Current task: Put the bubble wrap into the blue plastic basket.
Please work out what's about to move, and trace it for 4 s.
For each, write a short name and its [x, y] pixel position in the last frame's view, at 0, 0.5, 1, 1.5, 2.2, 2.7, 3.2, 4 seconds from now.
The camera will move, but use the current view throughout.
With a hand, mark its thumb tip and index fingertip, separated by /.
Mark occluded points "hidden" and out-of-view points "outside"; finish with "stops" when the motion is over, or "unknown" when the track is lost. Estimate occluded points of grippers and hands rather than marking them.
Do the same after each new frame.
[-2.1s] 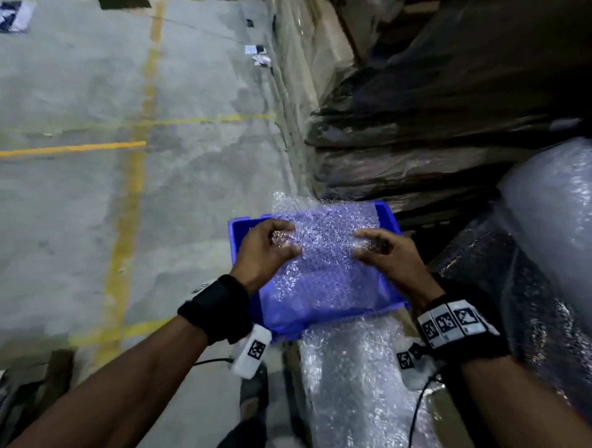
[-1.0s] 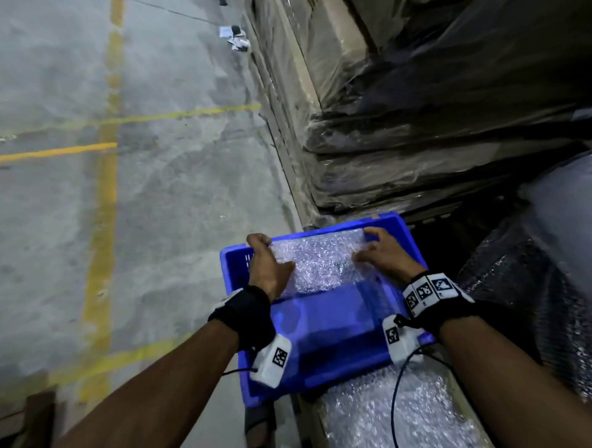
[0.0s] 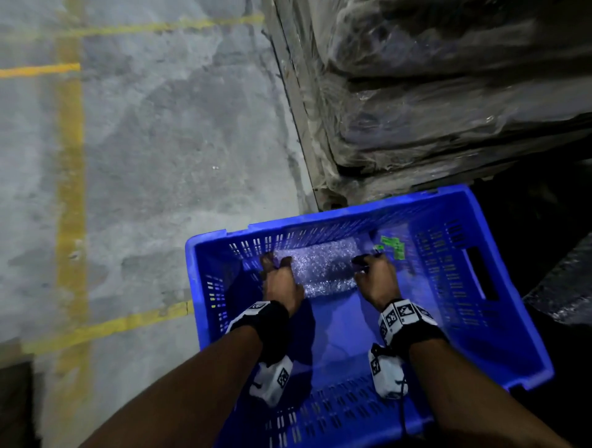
folded bubble wrap piece: [321, 267] [314, 266] [311, 267] [312, 263] [322, 281] stops
left hand: [297, 283]/[290, 259] [319, 293]/[313, 282] [291, 283]/[304, 264] [290, 282]/[304, 264] [309, 300]/[310, 277] outside/[385, 437] outside outside
right hand: [359, 277]/[353, 265] [347, 281]/[342, 268] [333, 279]/[322, 251] [339, 279]/[326, 245] [426, 276]/[418, 262] outside outside outside

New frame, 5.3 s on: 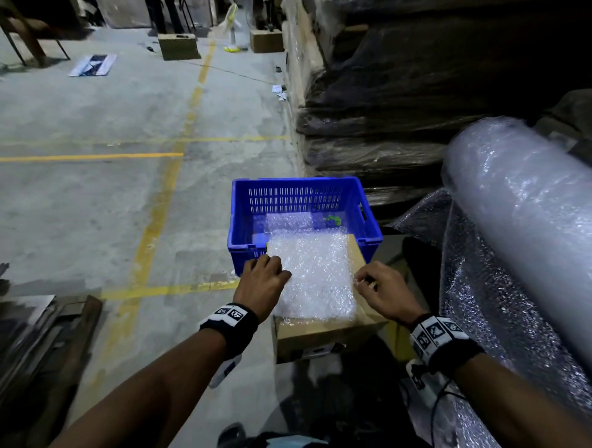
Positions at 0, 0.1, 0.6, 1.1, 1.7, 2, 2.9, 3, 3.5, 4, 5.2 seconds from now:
bubble wrap sheet: [312, 274] [312, 274] [312, 274] [312, 274] [312, 274] [310, 274] [314, 238] [313, 222] [320, 167] [313, 215] [308, 277]
left hand: [272, 289]/[280, 280] [271, 295]/[279, 284] [265, 315]/[273, 306] [292, 328]/[282, 306] [287, 320]/[288, 307] [289, 323]/[289, 306] [289, 217]/[285, 219] [290, 194]/[287, 195] [287, 141]/[290, 145] [283, 226]/[287, 225] [274, 322]/[278, 313]
right hand: [356, 283]/[357, 284] [358, 289]/[358, 292] [358, 313]/[358, 313] [364, 318]/[358, 315] [338, 330]/[336, 312] [335, 320]/[337, 308] [353, 232]/[352, 230] [355, 211]/[353, 209] [357, 146]/[359, 148] [350, 227]/[351, 227] [351, 320]/[350, 314]

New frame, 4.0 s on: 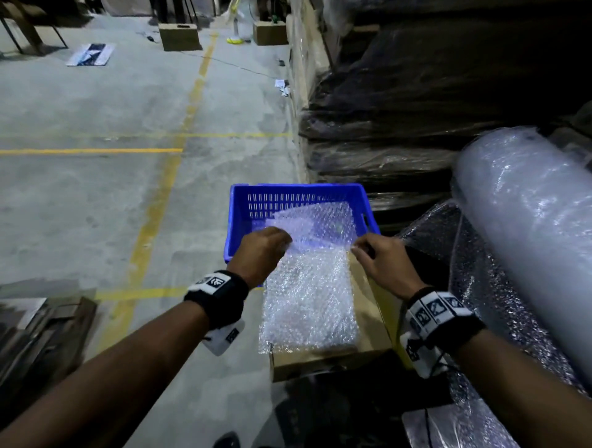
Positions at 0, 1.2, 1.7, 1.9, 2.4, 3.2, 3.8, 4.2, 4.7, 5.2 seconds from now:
bubble wrap sheet: [314, 231] [308, 297] [309, 292] stops
left hand: [283, 247]/[286, 245] [271, 346]/[276, 337] [301, 352]/[300, 341] [299, 352]/[297, 339] [289, 342]/[290, 338] [307, 350]/[298, 328] [312, 329]/[308, 318] [308, 318]/[306, 316] [307, 314]/[306, 318] [320, 309]/[317, 308]
right hand: [355, 249]/[356, 248] [352, 346]/[352, 340] [345, 352]/[351, 342] [340, 352]/[345, 331] [338, 335]/[340, 333] [338, 341]/[342, 340] [342, 323]/[346, 322] [339, 325]/[342, 309] [347, 343]/[341, 326] [356, 331]/[348, 320]

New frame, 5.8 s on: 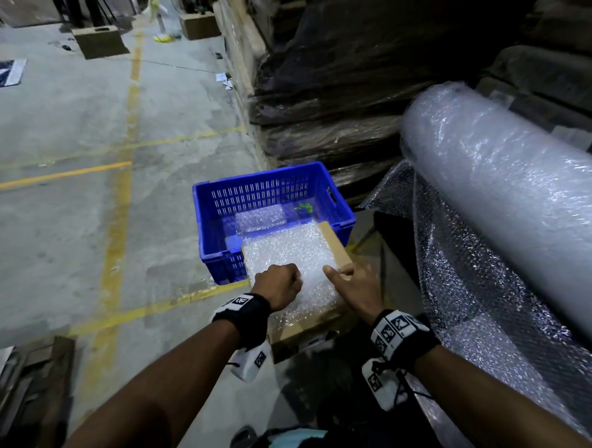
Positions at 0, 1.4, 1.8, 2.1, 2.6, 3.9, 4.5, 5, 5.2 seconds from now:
bubble wrap sheet: [291, 265] [295, 260] [296, 262] [297, 262] [296, 262] [298, 248] [290, 197] [270, 161] [273, 185]
left hand: [298, 279]/[296, 279] [323, 305]/[311, 282] [314, 282]/[309, 278] [315, 279]/[308, 282] [310, 273]/[306, 276] [302, 268]/[299, 257] [276, 185]/[274, 177] [256, 140]/[256, 133] [259, 156]/[260, 151]
right hand: [325, 267]/[337, 275] [340, 271]/[343, 268] [350, 262]/[344, 267] [327, 272]/[336, 274] [326, 277]/[337, 274] [317, 301]/[310, 276] [300, 285]/[307, 274] [296, 272]/[297, 259] [306, 237]/[313, 217]

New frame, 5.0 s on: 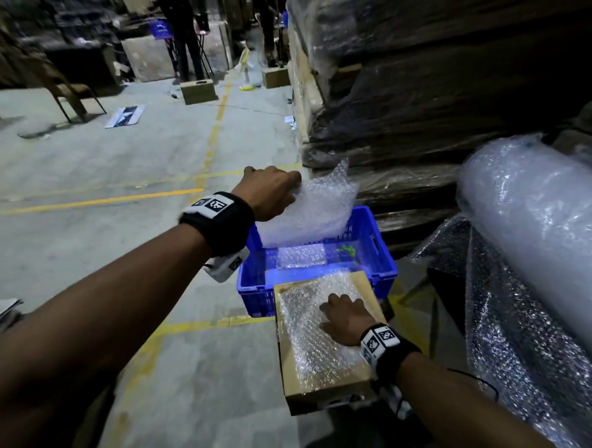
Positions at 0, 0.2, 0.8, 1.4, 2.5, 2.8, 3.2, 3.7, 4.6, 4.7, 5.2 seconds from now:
bubble wrap sheet: [307, 209] [307, 231] [307, 253] [308, 272] [330, 312] [332, 327] [325, 330] [318, 330] [311, 314] [314, 307] [311, 281]
left hand: [293, 192]/[294, 186] [293, 207]/[296, 202] [296, 220]/[311, 201] [310, 248]/[311, 221] [315, 303]/[311, 282] [321, 302]/[318, 283] [318, 302]/[312, 287] [318, 300]/[313, 283] [314, 282]/[317, 243] [299, 275]/[301, 242] [279, 257]/[268, 213]
right hand: [322, 321]/[325, 307] [335, 288]/[345, 267] [339, 260]/[340, 236] [335, 267]/[333, 236] [380, 266]/[380, 261] [351, 290]/[348, 280] [354, 296]/[348, 283] [348, 298]/[341, 292] [335, 287]/[339, 268] [341, 285]/[345, 268] [347, 266]/[353, 248]

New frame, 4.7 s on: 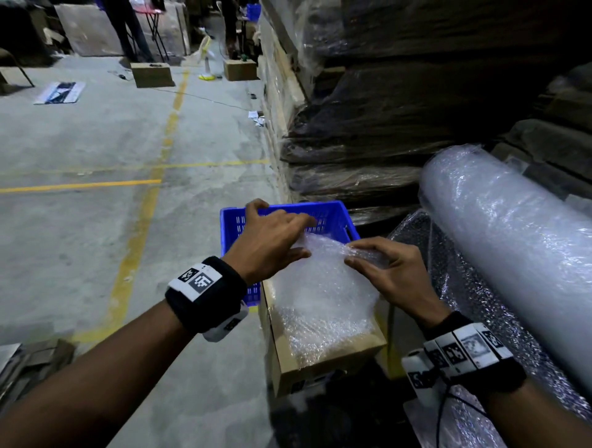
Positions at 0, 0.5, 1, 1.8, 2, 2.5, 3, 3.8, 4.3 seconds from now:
bubble wrap sheet: [324, 282] [323, 258] [319, 261] [315, 263] [315, 261] [307, 248] [293, 243] [286, 238] [268, 252]
left hand: [309, 254]/[310, 224] [291, 237]/[279, 196] [288, 211]/[274, 216] [277, 253]/[281, 236] [276, 250]/[279, 233] [278, 250]/[273, 211] [270, 219]/[258, 213] [247, 246]/[224, 185] [222, 253]/[209, 201]
right hand: [349, 261]/[351, 247] [358, 243]/[362, 227] [351, 254]/[348, 246] [347, 249]/[378, 221] [348, 248]/[363, 234] [333, 271]/[336, 219] [324, 235]/[327, 224] [319, 247]/[321, 229] [304, 257]/[309, 233]

